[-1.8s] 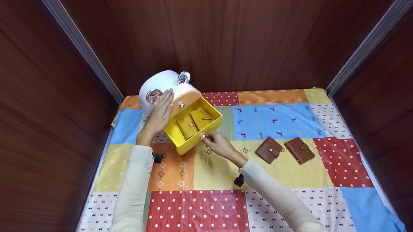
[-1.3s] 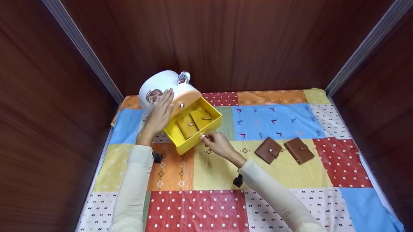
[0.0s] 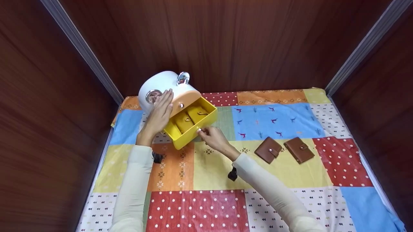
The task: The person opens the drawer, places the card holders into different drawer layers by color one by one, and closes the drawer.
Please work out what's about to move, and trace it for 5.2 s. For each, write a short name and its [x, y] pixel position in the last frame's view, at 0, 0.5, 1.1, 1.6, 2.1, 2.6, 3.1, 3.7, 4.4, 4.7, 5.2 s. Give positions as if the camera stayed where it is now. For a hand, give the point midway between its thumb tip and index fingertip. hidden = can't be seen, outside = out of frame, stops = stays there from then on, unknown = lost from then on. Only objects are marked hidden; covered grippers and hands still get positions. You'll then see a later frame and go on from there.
yellow drawer: [190, 123] [188, 121] [187, 120] [185, 119] [184, 118] stops
right hand: [202, 132] [198, 129] [194, 126] [193, 124] [190, 122] [188, 119] [187, 118] [187, 118] [194, 121] [193, 125] [191, 127]

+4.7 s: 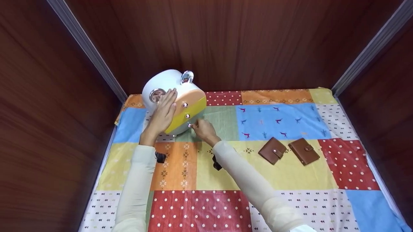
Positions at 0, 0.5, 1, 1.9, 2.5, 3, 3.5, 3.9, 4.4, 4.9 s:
right hand: [196, 124] [194, 126] [194, 125] [194, 125] [195, 126] [196, 127] [198, 129] [199, 130] [201, 132] [203, 135]

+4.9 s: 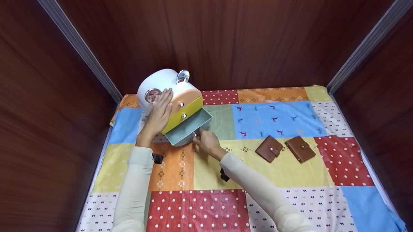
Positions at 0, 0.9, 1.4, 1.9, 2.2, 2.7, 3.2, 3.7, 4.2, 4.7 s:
right hand: [200, 135] [203, 139] [205, 141] [206, 143] [207, 144] [209, 148] [209, 148] [210, 147] [224, 139] [237, 133]

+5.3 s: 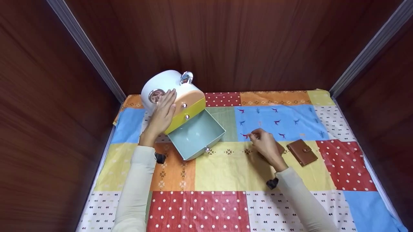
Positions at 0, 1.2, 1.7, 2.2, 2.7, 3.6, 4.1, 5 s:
brown leather card holder: [279, 149] [279, 149] [279, 149] [279, 149] [279, 149] [270, 151] stops
right hand: [253, 133] [282, 137] [286, 142] [288, 150] [283, 153] [279, 152] [279, 151] [280, 143]

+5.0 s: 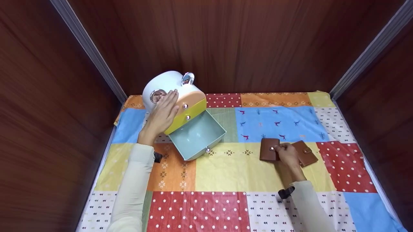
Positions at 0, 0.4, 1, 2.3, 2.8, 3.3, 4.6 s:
brown leather card holder: [270, 150] [267, 147] [262, 142] [256, 134] [250, 131] [245, 129] [232, 124]
right hand: [280, 144] [277, 140] [272, 136] [265, 127] [260, 124] [255, 122] [241, 117]

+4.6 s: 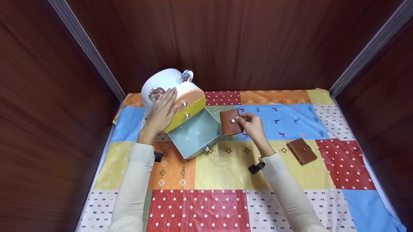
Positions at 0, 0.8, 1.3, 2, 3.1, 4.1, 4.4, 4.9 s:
brown leather card holder: [231, 122] [223, 122] [218, 121] [214, 122] [205, 126] [197, 132] [194, 134] [193, 136]
right hand: [240, 115] [232, 115] [227, 115] [222, 116] [213, 120] [206, 125] [203, 127] [202, 128]

